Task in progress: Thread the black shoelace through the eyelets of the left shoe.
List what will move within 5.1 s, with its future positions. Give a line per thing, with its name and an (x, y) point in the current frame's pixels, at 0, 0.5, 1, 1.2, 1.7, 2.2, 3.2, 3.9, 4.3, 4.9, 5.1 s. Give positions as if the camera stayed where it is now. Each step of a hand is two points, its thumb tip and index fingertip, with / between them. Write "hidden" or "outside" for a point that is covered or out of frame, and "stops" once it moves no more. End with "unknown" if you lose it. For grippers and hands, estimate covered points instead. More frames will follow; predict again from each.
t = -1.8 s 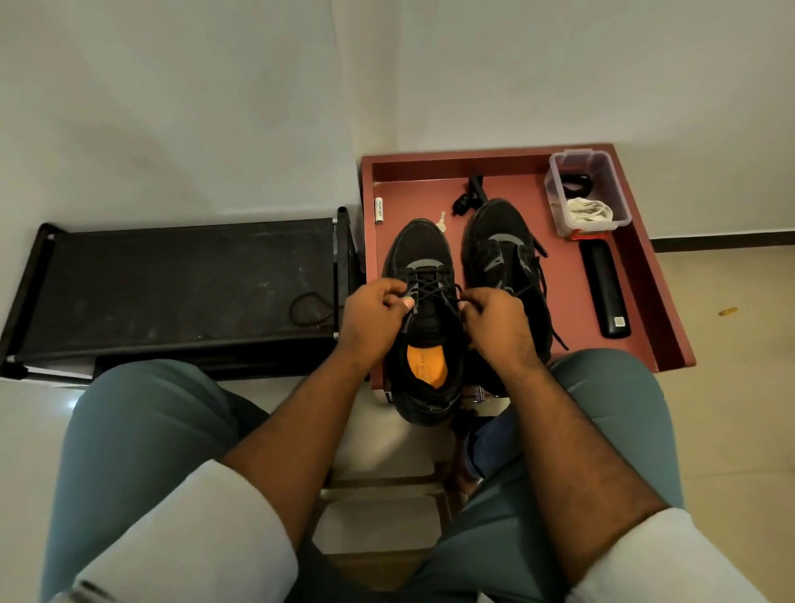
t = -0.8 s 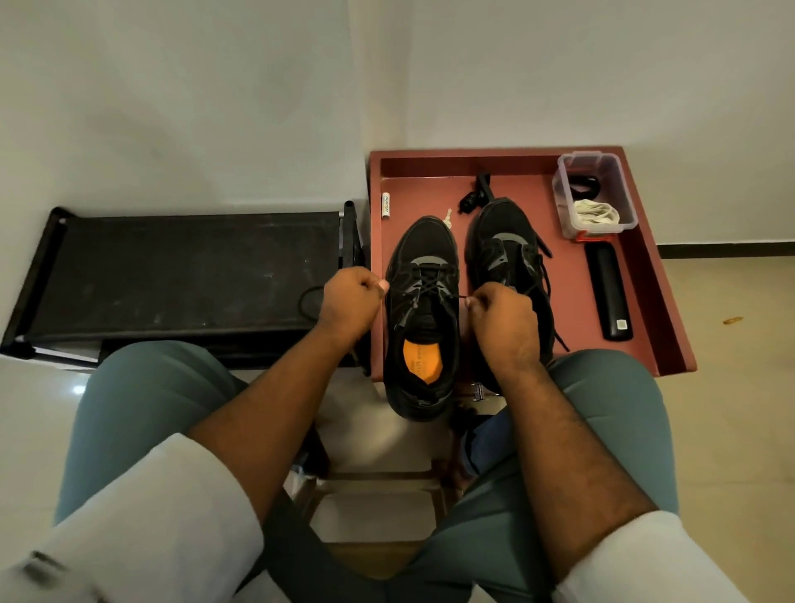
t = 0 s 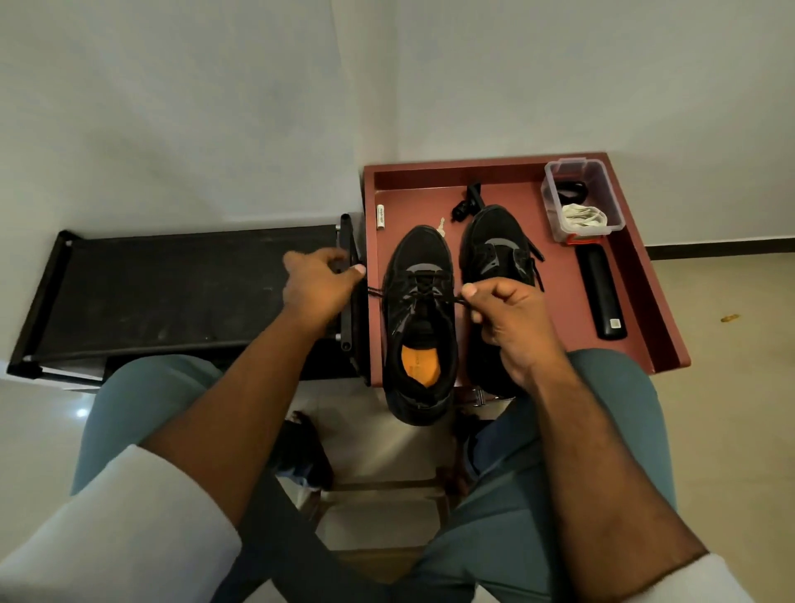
black shoelace: (420, 292) (424, 293) (427, 294) (432, 298) (436, 299) (438, 297) (445, 300) (471, 301) (444, 300) (460, 302) (457, 300)
left hand: (362, 262)/(353, 256) (390, 291)/(394, 280) (408, 290)/(410, 293) (425, 302)/(429, 308) (432, 309)/(438, 307) (433, 304)/(439, 301) (433, 313)/(436, 288) (433, 308)/(433, 286) (433, 306)/(435, 285) (434, 305)/(435, 284) (428, 295)/(429, 276)
right hand: (465, 289)/(465, 298) (459, 296)/(456, 293) (446, 296)/(451, 289) (441, 310)/(443, 302) (447, 308)/(446, 299) (449, 296)/(443, 315) (452, 310)/(450, 300) (600, 303)/(614, 287) (454, 311)/(451, 304) (520, 280)/(530, 295) (507, 273)/(509, 274)

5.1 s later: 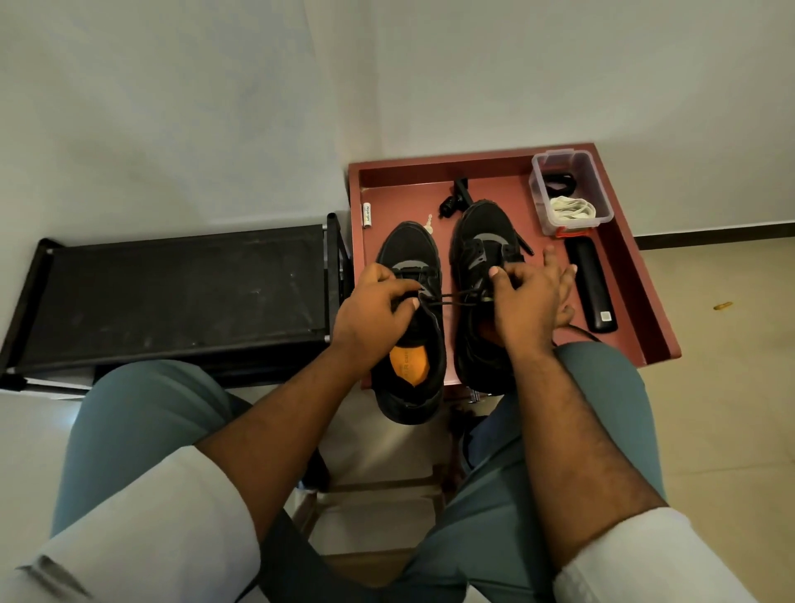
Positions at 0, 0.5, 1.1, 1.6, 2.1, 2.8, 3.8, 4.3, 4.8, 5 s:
black shoelace: (443, 298) (420, 289) (412, 294) (430, 296) (414, 295) (406, 295) (393, 300) (378, 309) (406, 302) (399, 302)
left hand: (413, 294)/(415, 275) (406, 293)/(406, 302) (383, 302)/(373, 316) (416, 309)/(417, 313) (401, 302)/(405, 296) (390, 278)/(390, 285) (374, 302)/(387, 301) (268, 330)/(277, 315) (390, 312)/(390, 312) (333, 324)/(331, 332)
right hand: (493, 269)/(496, 270) (429, 286)/(434, 294) (447, 287)/(438, 276) (453, 284)/(447, 275) (431, 300)/(421, 283) (416, 302)/(409, 300) (399, 302)/(394, 305) (413, 315)/(413, 303) (422, 320)/(436, 286) (424, 320)/(444, 286)

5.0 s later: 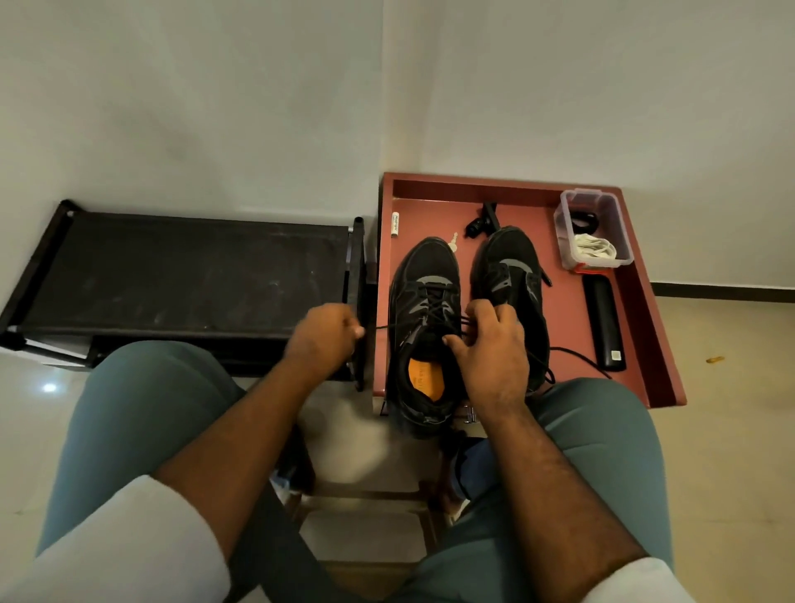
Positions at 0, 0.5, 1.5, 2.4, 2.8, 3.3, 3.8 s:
black shoelace: (424, 315) (436, 313) (431, 307) (454, 328) (455, 322) (442, 323) (444, 320)
left hand: (354, 327)/(351, 334) (410, 329)/(415, 328) (450, 286)/(447, 276) (436, 336)/(438, 331) (460, 336)/(465, 323) (437, 337)/(439, 352) (449, 334)/(457, 342)
right hand: (447, 335)/(471, 305) (464, 326)/(456, 318) (402, 320)/(409, 298) (473, 324)/(474, 325) (455, 323)/(453, 322) (461, 334)/(458, 323) (464, 335)/(456, 324)

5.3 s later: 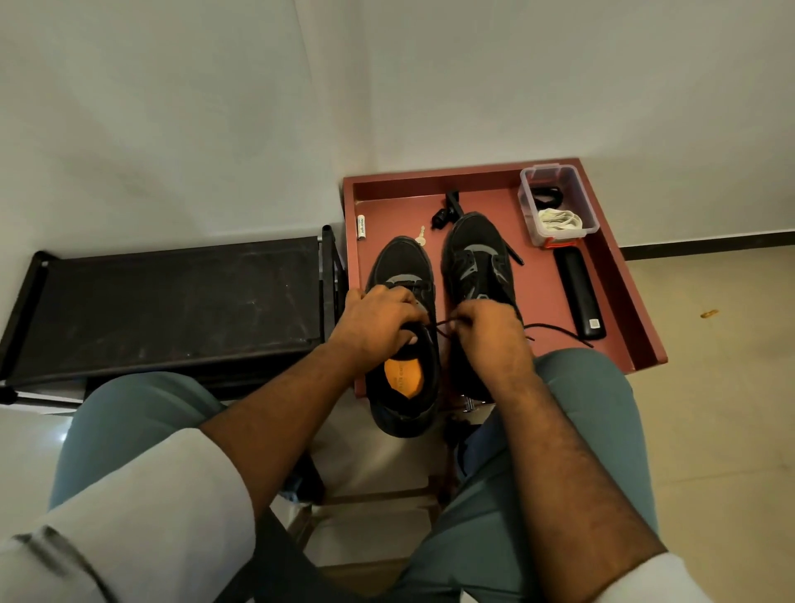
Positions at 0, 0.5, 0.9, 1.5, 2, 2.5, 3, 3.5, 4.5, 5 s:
black shoelace: (441, 323) (432, 321) (441, 328) (416, 311) (420, 317) (406, 320) (412, 326) (399, 321) stops
left hand: (415, 332)/(430, 311) (409, 331)/(426, 311) (409, 327)/(425, 305) (403, 312)/(420, 311) (380, 337)/(388, 339) (369, 335)/(378, 321) (398, 340)/(397, 317) (403, 341)/(386, 273) (380, 333)/(384, 327) (383, 339)/(384, 323)
right hand: (461, 317)/(450, 314) (441, 322)/(428, 296) (459, 332)/(455, 336) (434, 306)/(422, 278) (492, 278)/(494, 262) (434, 319)/(436, 316) (427, 339)/(422, 309) (397, 354)/(386, 317) (401, 332)/(396, 328) (394, 339)/(391, 336)

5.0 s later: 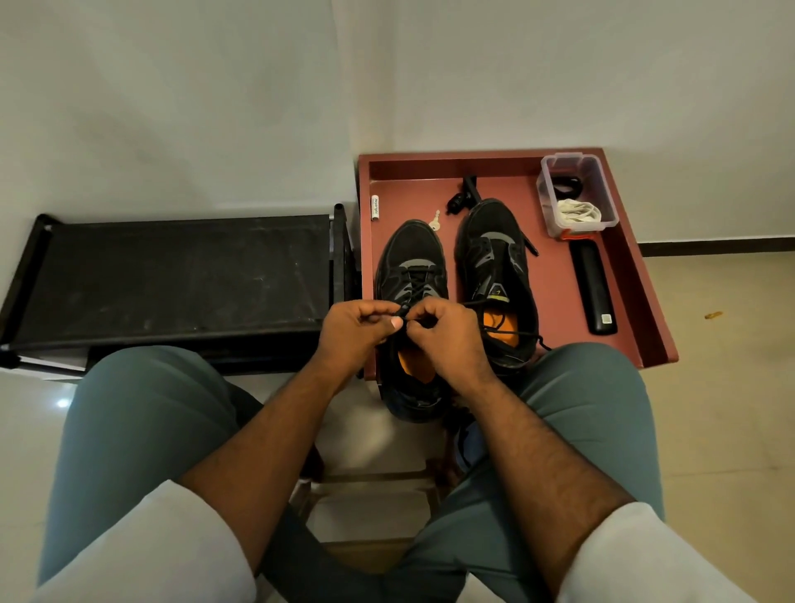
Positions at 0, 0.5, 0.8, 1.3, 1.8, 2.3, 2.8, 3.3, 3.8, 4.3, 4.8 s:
black shoelace: (410, 305) (405, 306) (383, 313) (417, 305) (418, 305) (416, 307) (415, 301) (416, 294) (450, 145) (466, 99) (449, 104)
left hand: (396, 323)/(397, 307) (384, 311)/(391, 309) (240, 336)/(241, 321) (364, 315)/(373, 315) (385, 325)/(394, 313) (362, 316)/(368, 321) (363, 319)/(366, 308) (384, 228)/(380, 215) (438, 42)/outside outside outside
right hand: (407, 324)/(404, 321) (411, 319)/(424, 316) (443, 299)/(449, 295) (472, 313)/(468, 293) (449, 318)/(444, 318) (465, 317)/(458, 319) (460, 308)/(467, 302) (466, 234)/(465, 216) (464, 58)/(454, 25) (490, 2)/outside (508, 17)/outside

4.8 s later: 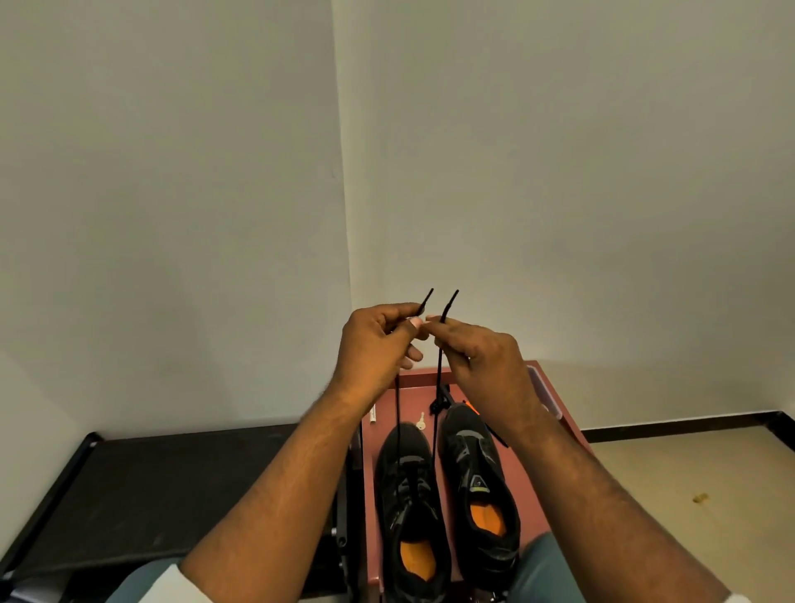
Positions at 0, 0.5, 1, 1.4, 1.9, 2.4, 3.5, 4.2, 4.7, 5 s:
black shoelace: (420, 377) (416, 376) (411, 387) (408, 419) (411, 483) (411, 489) (414, 499) (415, 488) (413, 484) (413, 493)
left hand: (414, 317)/(419, 301) (411, 342)/(424, 338) (373, 376)/(398, 380) (407, 411)/(406, 429) (332, 503)/(322, 476) (359, 493)/(365, 492) (388, 507)/(383, 515) (394, 468)/(409, 462) (397, 478)/(401, 458) (403, 489)/(410, 468)
right hand: (442, 342)/(424, 314) (413, 348)/(425, 280) (424, 366)/(413, 364) (415, 405)/(407, 403) (487, 481)/(480, 454) (461, 476)/(453, 470) (450, 498)/(451, 502) (442, 468)/(436, 465) (426, 481)/(421, 458) (417, 507)/(420, 466)

